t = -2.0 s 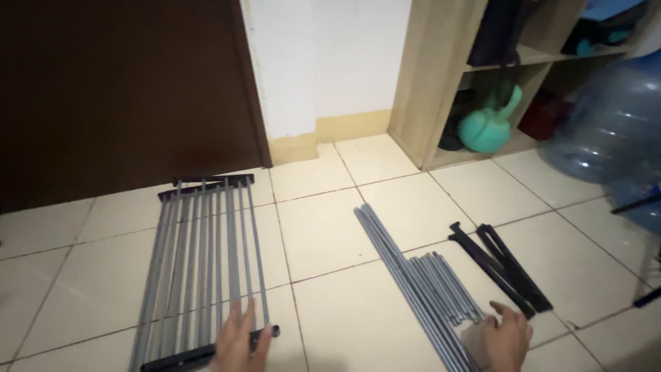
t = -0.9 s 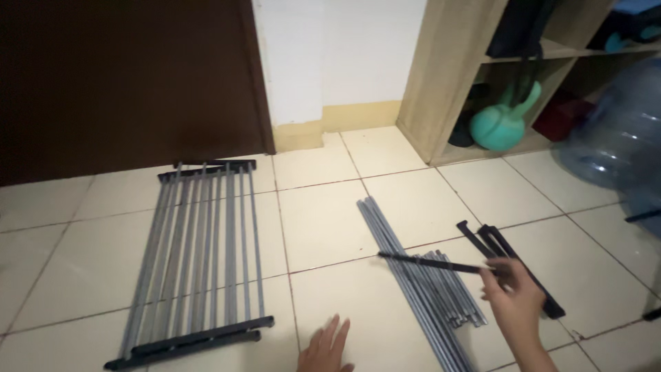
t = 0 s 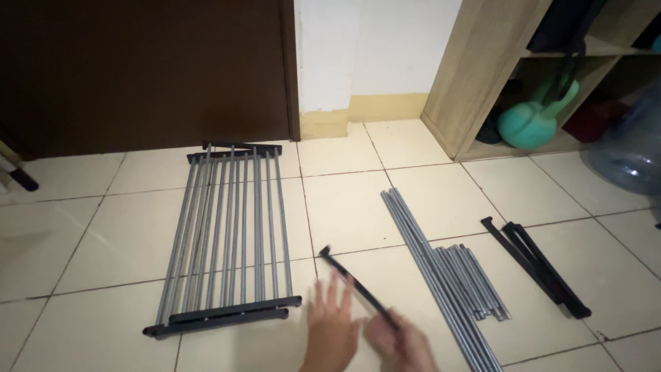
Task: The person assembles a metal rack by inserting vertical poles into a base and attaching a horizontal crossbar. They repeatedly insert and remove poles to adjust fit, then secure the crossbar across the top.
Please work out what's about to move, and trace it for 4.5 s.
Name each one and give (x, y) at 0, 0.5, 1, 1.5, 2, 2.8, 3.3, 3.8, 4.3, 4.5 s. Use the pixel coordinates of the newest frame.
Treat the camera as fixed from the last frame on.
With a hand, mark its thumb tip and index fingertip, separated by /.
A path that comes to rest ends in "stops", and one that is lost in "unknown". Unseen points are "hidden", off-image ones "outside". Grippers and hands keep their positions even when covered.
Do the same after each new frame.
black plastic rack side bar: (362, 290) (354, 284) (371, 285) (363, 290) (358, 291) (360, 294) (357, 289) (356, 277) stops
long gray metal pole: hidden hidden hidden hidden hidden hidden (441, 288) (441, 259) (449, 180) (451, 178)
left hand: (360, 322)/(347, 280) (363, 340)/(355, 311) (367, 338)/(361, 324) (375, 352)/(369, 330) (377, 358)/(368, 333) outside/(367, 349) outside/(369, 342) outside/(365, 326) stops
right hand: (398, 313)/(386, 316) (368, 347)/(374, 338) (365, 305)/(375, 302) (364, 308)/(370, 301) (381, 315)/(385, 307) (449, 329)/(463, 321) (463, 317)/(468, 319) (432, 293)/(426, 282) (381, 283)/(383, 273) (377, 281)/(378, 274)

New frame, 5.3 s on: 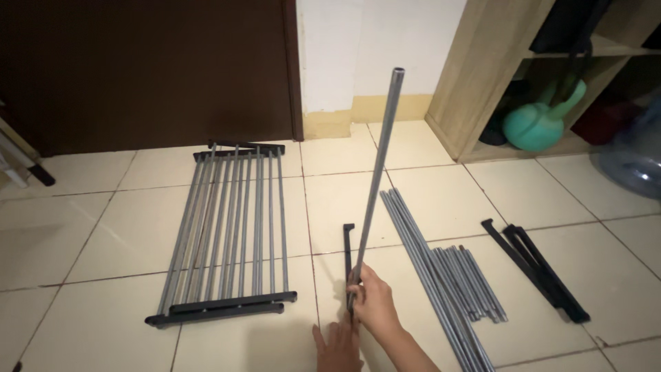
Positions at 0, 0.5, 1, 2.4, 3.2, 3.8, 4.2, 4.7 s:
long gray metal pole: (375, 188) (385, 195) (388, 201) (382, 190) (376, 184) (406, 173) (383, 184) (390, 175)
left hand: (358, 358)/(351, 313) (350, 319)/(347, 304) (358, 322)/(357, 304) (356, 323)/(344, 285) (356, 319)/(344, 282) (354, 316)/(339, 284) (356, 319)/(342, 286) (354, 321)/(340, 290)
right hand: (358, 288)/(352, 261) (354, 283)/(352, 276) (353, 284)/(349, 280) (356, 284)/(355, 276) (357, 283)/(348, 268) (354, 283)/(351, 275) (353, 285)/(348, 278) (351, 285)/(353, 279)

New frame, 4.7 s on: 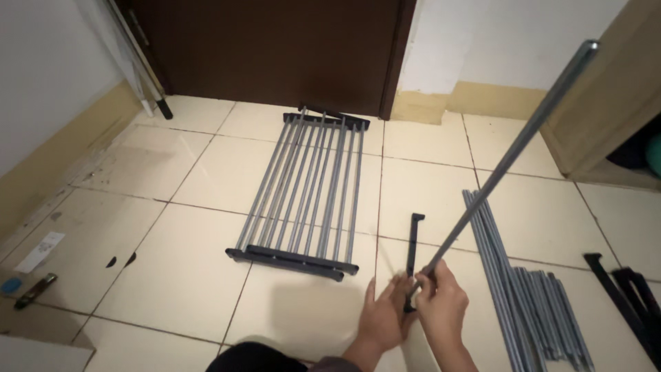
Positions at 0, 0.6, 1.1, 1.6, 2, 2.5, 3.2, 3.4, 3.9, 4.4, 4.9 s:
long gray metal pole: (498, 174) (485, 195) (481, 179) (521, 189) (524, 196) (525, 174) (509, 177) (531, 174) stops
right hand: (425, 277)/(429, 272) (420, 274)/(425, 268) (420, 286)/(419, 282) (424, 281)/(431, 279) (430, 280)/(430, 276) (425, 276)/(431, 272) (424, 286)/(430, 269) (480, 312)/(491, 299) (498, 324)/(514, 322) (503, 325)/(518, 329) (517, 273)/(511, 265)

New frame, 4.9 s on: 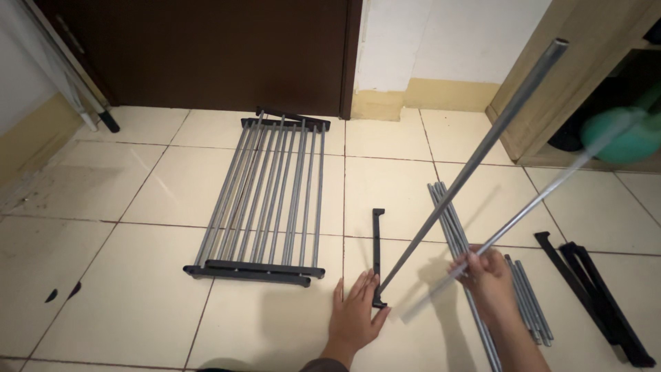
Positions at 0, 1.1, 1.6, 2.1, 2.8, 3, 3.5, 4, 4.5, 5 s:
long gray metal pole: (522, 214) (471, 137) (464, 136) (439, 137) (449, 142) (462, 143) (412, 155) (484, 148) (449, 147) (459, 142)
right hand: (474, 260)/(469, 253) (403, 224)/(403, 219) (402, 226)/(400, 222) (401, 238)/(393, 228) (395, 226)/(397, 223) (396, 232)/(395, 231) (384, 233)/(381, 230) (399, 234)/(398, 229) (395, 238)/(391, 228) (398, 232)/(401, 232)

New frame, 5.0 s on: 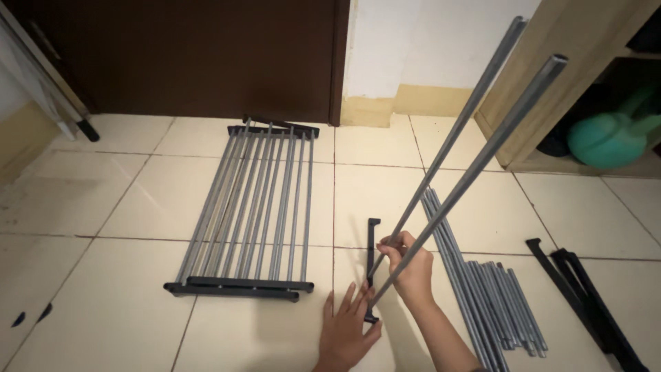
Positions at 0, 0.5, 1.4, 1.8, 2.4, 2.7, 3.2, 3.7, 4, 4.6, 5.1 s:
long gray metal pole: (445, 148) (446, 152) (432, 140) (434, 150) (449, 155) (455, 148) stops
long gray metal pole: hidden hidden hidden hidden hidden hidden hidden (458, 281) (458, 253) (562, 200) (555, 196)
right hand: (386, 243)/(389, 242) (380, 244)/(382, 231) (385, 241)/(381, 240) (383, 241)/(384, 232) (383, 243)/(382, 241) (396, 259)/(403, 236) (458, 316)/(467, 306) (463, 319)/(470, 307) (466, 299)/(461, 288) (460, 258)/(479, 248) (453, 248)/(466, 243)

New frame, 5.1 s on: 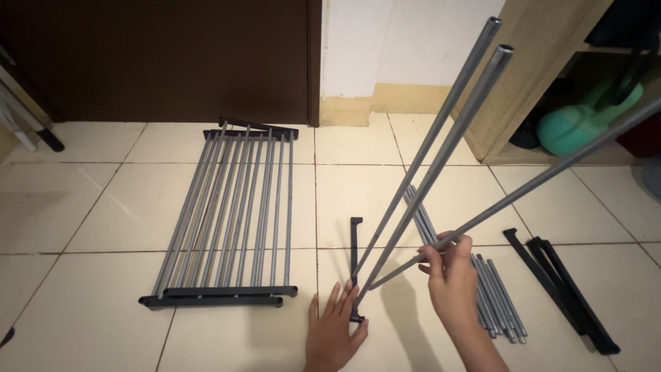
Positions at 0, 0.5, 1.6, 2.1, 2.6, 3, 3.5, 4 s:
long gray metal pole: (522, 192) (509, 187) (439, 123) (402, 124) (395, 120) (399, 121) (394, 126) (405, 120)
right hand: (429, 247)/(441, 241) (403, 248)/(414, 239) (383, 197)/(388, 187) (368, 208)/(371, 197) (366, 203)/(374, 190) (364, 200)/(369, 198) (362, 207)/(365, 205) (365, 198)/(373, 187)

